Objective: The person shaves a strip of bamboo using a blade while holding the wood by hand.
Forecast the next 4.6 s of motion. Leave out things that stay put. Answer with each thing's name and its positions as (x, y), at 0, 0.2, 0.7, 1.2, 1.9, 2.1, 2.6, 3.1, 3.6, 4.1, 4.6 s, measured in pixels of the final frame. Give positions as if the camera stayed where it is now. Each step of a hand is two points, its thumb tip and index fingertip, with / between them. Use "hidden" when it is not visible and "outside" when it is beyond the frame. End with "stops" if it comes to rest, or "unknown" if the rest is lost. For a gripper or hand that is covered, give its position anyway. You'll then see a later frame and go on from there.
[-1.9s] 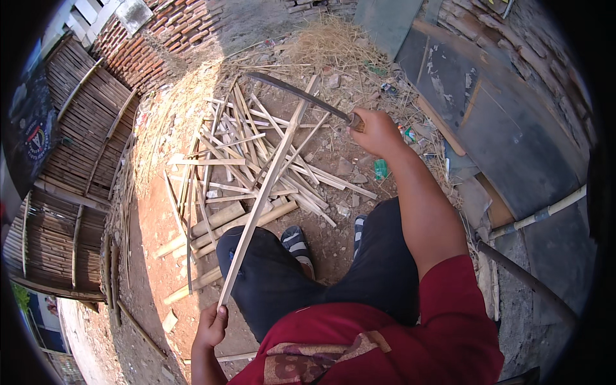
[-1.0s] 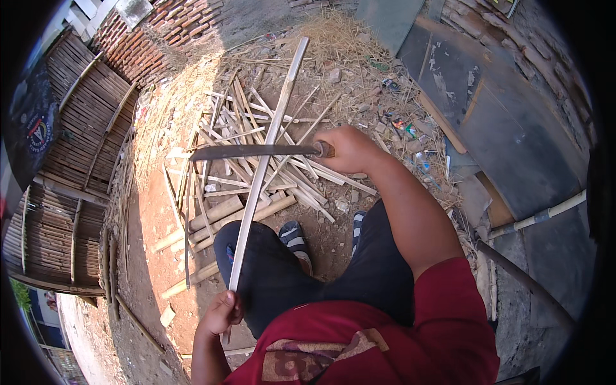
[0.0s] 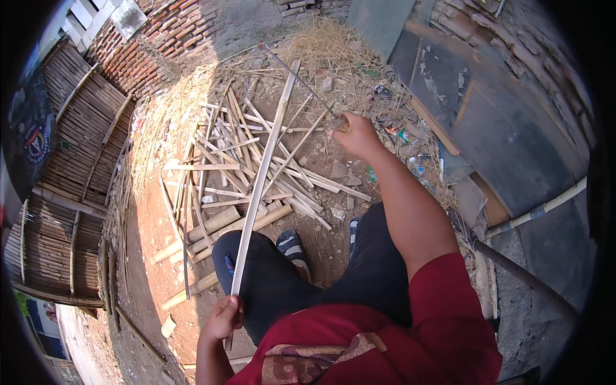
machete with wooden handle: (310, 90) (352, 86) (293, 108) (269, 158) (291, 124) (283, 142) (264, 204) (267, 195) (272, 179) (281, 148) (296, 109)
flat bamboo strip: (258, 191) (285, 187) (258, 210) (256, 204) (264, 204) (264, 201) (265, 208) (268, 206) stops
left hand: (234, 296)/(240, 311) (248, 303)/(249, 312) (242, 316)/(238, 317) (231, 310)/(228, 320) (230, 304)/(226, 315) stops
right hand: (330, 133)/(338, 128) (332, 121)/(335, 118) (329, 144)/(335, 131) (317, 176)/(314, 160) (329, 151)/(331, 137) (329, 162)/(327, 148) (316, 193)/(313, 181) (325, 186)/(314, 171) (326, 169)/(323, 156) (329, 160)/(331, 148) (313, 151)/(323, 146)

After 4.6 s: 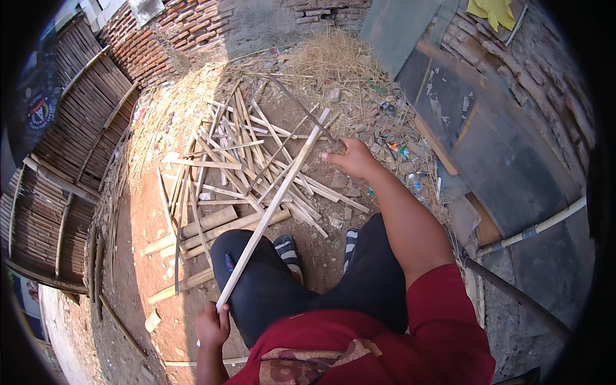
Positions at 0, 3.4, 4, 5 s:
machete with wooden handle: (310, 116) (359, 113) (358, 107) (270, 206)
flat bamboo strip: (272, 208) (281, 224) (278, 222) (258, 221)
right hand: (323, 158)/(332, 154) (334, 144)/(342, 145) (330, 144)/(336, 145) (325, 189)/(325, 173)

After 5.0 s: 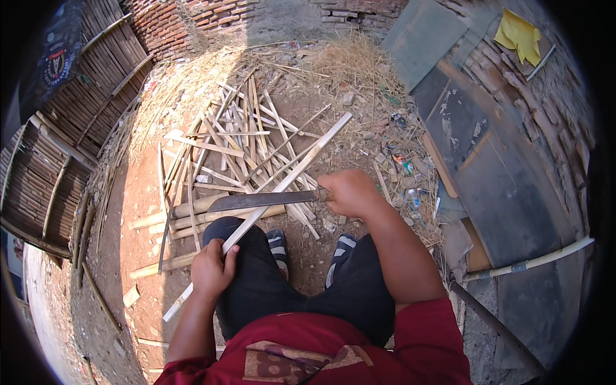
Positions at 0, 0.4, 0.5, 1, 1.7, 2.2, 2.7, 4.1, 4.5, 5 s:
machete with wooden handle: (271, 199) (269, 204) (291, 160) (309, 143) (271, 207) (259, 217) (256, 228) (279, 178) (368, 118) (386, 129)
flat bamboo strip: (257, 213) (252, 214) (255, 213) (252, 215) (249, 230) (253, 228) (269, 215) (281, 205) (236, 198) (158, 335)
left hand: (236, 247)/(224, 246) (233, 246)/(222, 247) (234, 246)/(223, 247) (236, 247)/(223, 246) (226, 267)/(201, 241) (209, 317)/(198, 319) (218, 290)/(209, 299) (217, 291)/(209, 295) (203, 296)/(200, 303) (187, 354)/(186, 360)
right hand: (330, 192)/(333, 176) (326, 197)/(326, 179) (340, 184)/(340, 166) (340, 183)/(343, 175) (325, 208)/(324, 192) (312, 220)/(312, 206) (312, 217)/(310, 199) (335, 190)/(337, 177) (367, 161)/(375, 159) (375, 155)/(383, 159)

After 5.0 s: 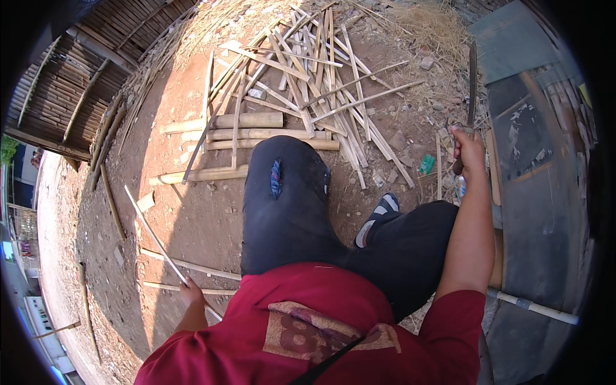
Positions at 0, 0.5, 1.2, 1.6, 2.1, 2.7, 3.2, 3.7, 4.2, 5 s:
machete with wooden handle: (471, 108) (480, 109) (476, 104) (463, 89) (454, 85) (332, 122) (321, 150) (323, 150) (353, 110) (362, 90)
flat bamboo strip: (166, 256) (183, 257) stops
long bamboo strip: (224, 98) (224, 98) (221, 92) (218, 99) (175, 120) (360, 54) (412, 121) (400, 117) (384, 111) (398, 105)
left hand: (189, 276)/(185, 283) (224, 210)/(211, 208) (201, 176)/(188, 172) (205, 184)/(202, 193) (178, 255)/(177, 262) (233, 213)/(229, 224) (238, 240)/(232, 248) (234, 238)/(229, 249) (236, 234)/(232, 247) (237, 232)/(233, 243)
right hand: (452, 128)/(458, 135) (462, 125)/(465, 134) (469, 113)/(464, 126) (453, 104)/(450, 118) (441, 104)/(442, 117) (388, 153)/(394, 133) (383, 170)/(380, 154) (388, 158)/(391, 142) (400, 144)/(403, 137) (398, 143)/(403, 132)

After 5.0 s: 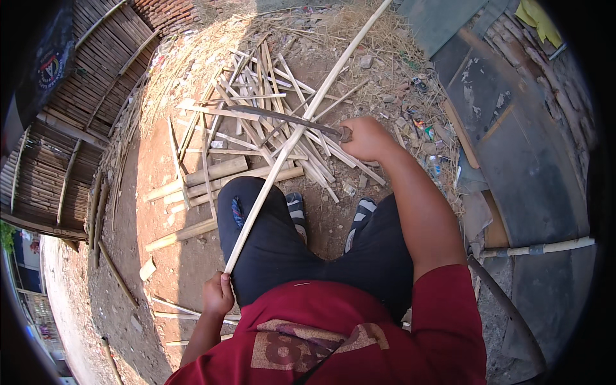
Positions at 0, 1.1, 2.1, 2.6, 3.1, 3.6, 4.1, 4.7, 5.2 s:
machete with wooden handle: (290, 118) (364, 71) (282, 113) (306, 76) (297, 108) (332, 74) (321, 88) (292, 139) (297, 124)
long bamboo strip: (302, 125) (311, 122) (283, 102) (294, 113) (310, 109) (305, 102) (308, 108) (316, 109) (309, 111)
left hand: (224, 276)/(225, 288) (216, 281)/(216, 292) (227, 273)/(226, 284) (223, 262)/(218, 278) (233, 260)/(229, 275) (231, 257)/(228, 269) (228, 253)/(223, 265) (230, 256)/(223, 265) (228, 265)/(221, 274)
right hand: (338, 153)/(340, 141) (355, 123)/(361, 121) (337, 137)/(344, 123) (340, 114)/(346, 107) (346, 127)/(351, 111) (374, 123)/(379, 113) (374, 124)/(375, 113) (358, 142)/(358, 131) (361, 136)/(363, 126)

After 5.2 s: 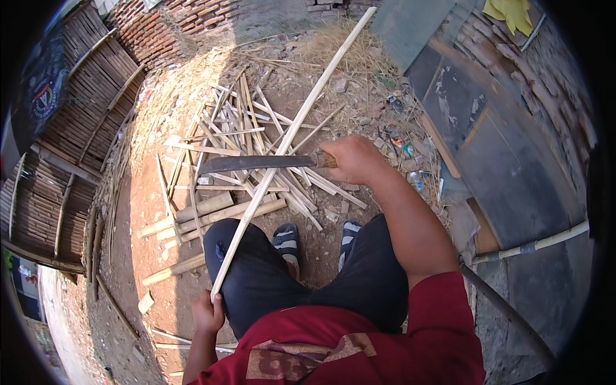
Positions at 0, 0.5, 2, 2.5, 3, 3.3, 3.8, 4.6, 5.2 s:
machete with wooden handle: (269, 162) (251, 188) (264, 196) (266, 166) (291, 131) (254, 209) (254, 211) (255, 190) (254, 217)
long bamboo strip: (285, 144) (271, 160) (279, 185) (281, 179) (284, 178) (285, 172) (281, 176) stops
left hand: (218, 295)/(213, 303) (215, 313)/(211, 319) (223, 314)/(224, 317) (226, 309)/(223, 318) (227, 308)/(222, 319) (228, 307)/(223, 318) (228, 308)/(224, 317) (223, 310)/(221, 317) (221, 306)/(224, 318)
right hand: (331, 167)/(332, 157) (315, 184)/(308, 170) (322, 184)/(321, 171) (324, 175)/(323, 160) (333, 167)/(336, 156) (313, 188)/(313, 175) (314, 192)/(309, 177) (315, 182)/(315, 164) (317, 192)/(310, 178)

